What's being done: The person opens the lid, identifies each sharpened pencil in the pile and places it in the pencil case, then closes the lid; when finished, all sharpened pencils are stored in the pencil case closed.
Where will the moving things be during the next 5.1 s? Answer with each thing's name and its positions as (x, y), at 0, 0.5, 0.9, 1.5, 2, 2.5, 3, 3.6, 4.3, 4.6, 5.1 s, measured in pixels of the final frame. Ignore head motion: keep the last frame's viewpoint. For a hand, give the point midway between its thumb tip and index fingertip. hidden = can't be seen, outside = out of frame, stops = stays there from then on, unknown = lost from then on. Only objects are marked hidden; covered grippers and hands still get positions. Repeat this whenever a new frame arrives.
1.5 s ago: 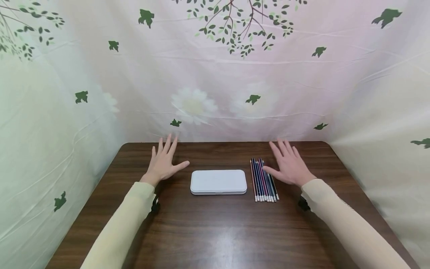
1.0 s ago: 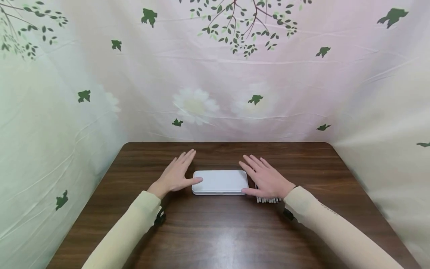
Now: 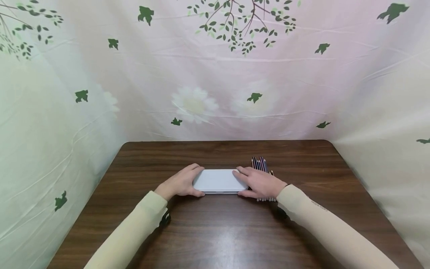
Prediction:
white hinged pencil case: (219, 181) (219, 181) (219, 180) (219, 180) (219, 176) (219, 171) stops
left hand: (207, 182) (207, 183) (207, 182) (203, 181) (202, 179) (199, 176) (201, 179) stops
right hand: (239, 184) (239, 185) (240, 181) (242, 175) (245, 164) (246, 153) (246, 156) (245, 169) (256, 167) (271, 173) (278, 180)

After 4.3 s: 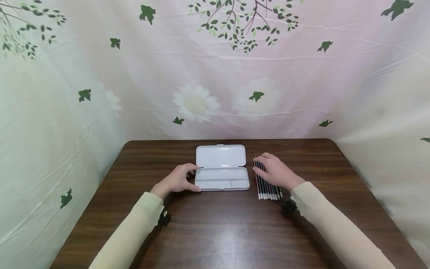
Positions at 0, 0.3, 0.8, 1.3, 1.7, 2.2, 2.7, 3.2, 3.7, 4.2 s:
short dark green pencil: (280, 193) (280, 193) (277, 184) (284, 182) (286, 180) (281, 175) (258, 172) (233, 178) (218, 183) (216, 187)
right hand: (258, 166) (273, 171) (280, 179) (284, 178) (288, 181) (281, 174) (260, 174) (230, 179) (217, 184) (214, 186)

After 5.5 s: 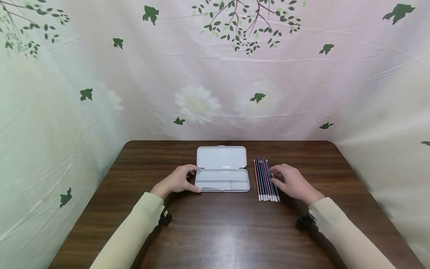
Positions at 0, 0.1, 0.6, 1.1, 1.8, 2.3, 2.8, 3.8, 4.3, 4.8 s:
short teal pencil: (275, 188) (275, 188) (277, 187) (282, 186) (285, 186) (282, 181) (270, 178) (231, 178) (218, 184) (217, 186)
right hand: (275, 177) (278, 178) (279, 180) (283, 180) (287, 182) (283, 181) (272, 178) (231, 182) (218, 185) (217, 184)

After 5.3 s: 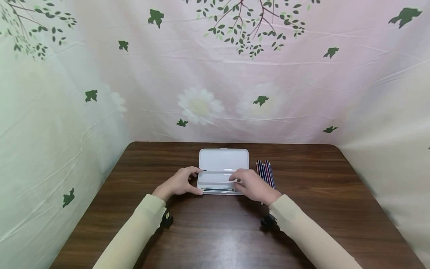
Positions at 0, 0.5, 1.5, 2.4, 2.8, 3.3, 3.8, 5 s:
long blue striped pencil: (273, 178) (274, 180) (276, 183) (283, 182) (283, 181) (270, 177) (255, 175) (223, 180)
right hand: (234, 185) (257, 181) (278, 183) (288, 185) (287, 184) (275, 180) (261, 179) (229, 179)

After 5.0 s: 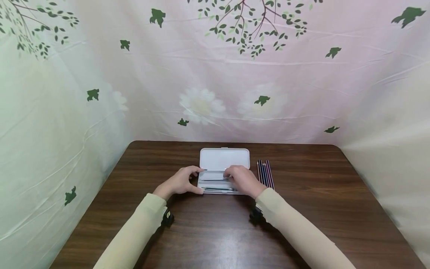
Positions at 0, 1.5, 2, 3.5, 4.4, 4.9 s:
right hand: (230, 179) (271, 180) (272, 182) stops

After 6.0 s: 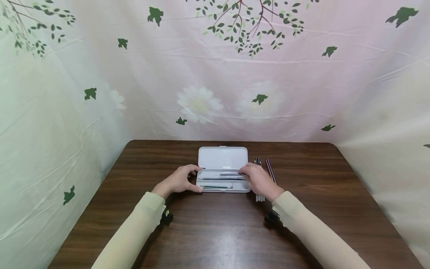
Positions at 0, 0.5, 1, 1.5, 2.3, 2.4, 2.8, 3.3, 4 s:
long dark navy pencil: (241, 174) (230, 174) (224, 176) stops
right hand: (245, 175) (233, 174) (228, 175) (236, 177) (263, 179) (265, 179) (266, 180) (267, 182) (270, 183)

